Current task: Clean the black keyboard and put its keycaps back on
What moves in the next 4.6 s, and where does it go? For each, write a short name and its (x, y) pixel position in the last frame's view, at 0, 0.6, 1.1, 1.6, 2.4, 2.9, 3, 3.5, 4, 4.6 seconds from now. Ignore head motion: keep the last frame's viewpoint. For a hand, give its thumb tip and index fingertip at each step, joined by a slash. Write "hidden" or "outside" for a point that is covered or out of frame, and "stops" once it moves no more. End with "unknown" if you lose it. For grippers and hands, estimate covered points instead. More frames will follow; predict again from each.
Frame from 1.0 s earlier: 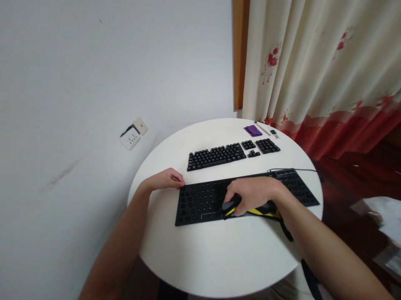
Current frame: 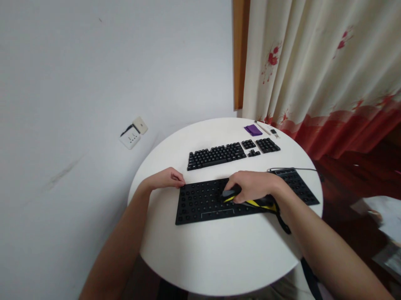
gray and yellow cleaning cloth: (247, 200) (243, 202) (241, 202) (239, 205) (214, 218) (231, 210) (235, 193) (240, 195) (243, 186) (247, 187)
right hand: (238, 203)/(226, 199) (232, 205)/(222, 199) (230, 205)/(220, 199) (230, 209)/(218, 204) (216, 221)/(207, 223) (219, 209)/(211, 207) (223, 188)/(217, 183) (228, 191)/(220, 185) (233, 180)/(226, 173) (236, 179)/(231, 172)

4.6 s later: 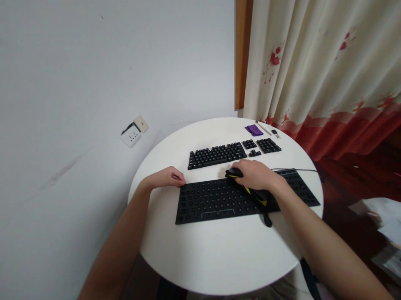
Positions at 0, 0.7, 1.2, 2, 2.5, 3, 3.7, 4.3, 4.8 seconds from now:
gray and yellow cleaning cloth: (248, 187) (245, 211) (244, 210) (228, 197) (240, 184) (254, 200) (264, 194) (268, 191) (266, 189)
right hand: (237, 179)/(232, 172) (239, 214)/(225, 206) (235, 214)/(221, 208) (220, 193)/(210, 186) (233, 181)/(224, 174) (241, 188)/(237, 183) (259, 179)/(256, 177) (267, 180)/(264, 176) (261, 179)/(261, 175)

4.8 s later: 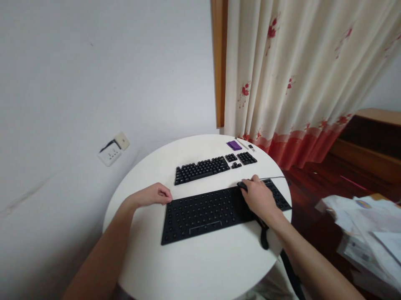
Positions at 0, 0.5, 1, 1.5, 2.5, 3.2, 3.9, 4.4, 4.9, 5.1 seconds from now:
gray and yellow cleaning cloth: (248, 196) (252, 193) (256, 194) (256, 193) (255, 185) (237, 201) (252, 197) (282, 195) (290, 200) (268, 200)
right hand: (244, 188)/(243, 184) (249, 187)/(249, 187) (251, 188)/(253, 188) (250, 186)/(252, 186) (251, 182)/(252, 181) (232, 201)/(229, 197) (247, 197)/(246, 194) (271, 187)/(271, 184) (280, 189)/(282, 190) (259, 195)/(258, 192)

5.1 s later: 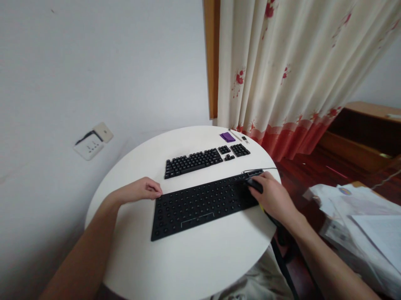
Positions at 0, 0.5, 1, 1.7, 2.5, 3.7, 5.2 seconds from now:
gray and yellow cleaning cloth: (259, 192) (237, 196) (237, 202) (229, 212) (269, 195) (279, 202) (255, 204)
right hand: (251, 188)/(250, 184) (237, 196)/(234, 192) (235, 205)/(228, 200) (226, 213)/(221, 205) (265, 192)/(261, 187) (269, 199)/(266, 193) (254, 204)/(248, 197)

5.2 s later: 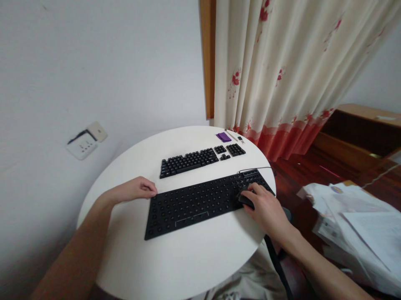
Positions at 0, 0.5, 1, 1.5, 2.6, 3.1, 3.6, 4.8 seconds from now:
gray and yellow cleaning cloth: (249, 203) (238, 212) (231, 217) (236, 213) (216, 228) (219, 203) (205, 244) (244, 213)
right hand: (249, 203)/(242, 196) (236, 211)/(231, 205) (238, 222)/(226, 207) (240, 220)/(230, 205) (213, 235)/(202, 226) (219, 211)/(211, 198) (192, 257)/(185, 242) (247, 219)/(240, 202)

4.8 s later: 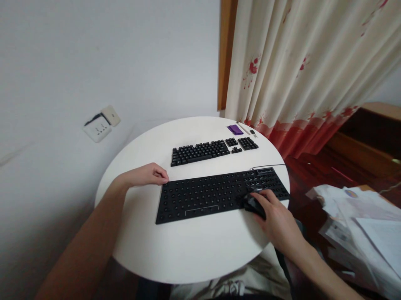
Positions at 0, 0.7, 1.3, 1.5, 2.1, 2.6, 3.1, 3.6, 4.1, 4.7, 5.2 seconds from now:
gray and yellow cleaning cloth: (255, 207) (307, 197) (237, 124) (228, 115) (220, 126) stops
black keyboard base: (223, 193) (223, 193) (223, 193) (223, 193) (223, 193) (225, 195) (228, 179) (226, 176) stops
left hand: (167, 183)/(165, 186) (167, 183)/(165, 186) (165, 184)/(165, 186) (165, 184)/(166, 186) (165, 184)/(165, 187) (165, 185)/(166, 188) (173, 177)/(170, 180) (172, 172)/(168, 175) (172, 166)/(172, 165) (171, 170)/(171, 169) (169, 171)/(171, 170)
right hand: (258, 213)/(251, 196) (306, 199)/(302, 189) (229, 113)/(228, 110) (219, 104)/(222, 103) (209, 115)/(214, 115) (237, 199)/(230, 177) (238, 190)/(229, 173) (234, 187)/(227, 170) (188, 164)/(184, 164) (176, 167)/(177, 168) (179, 166)/(177, 167)

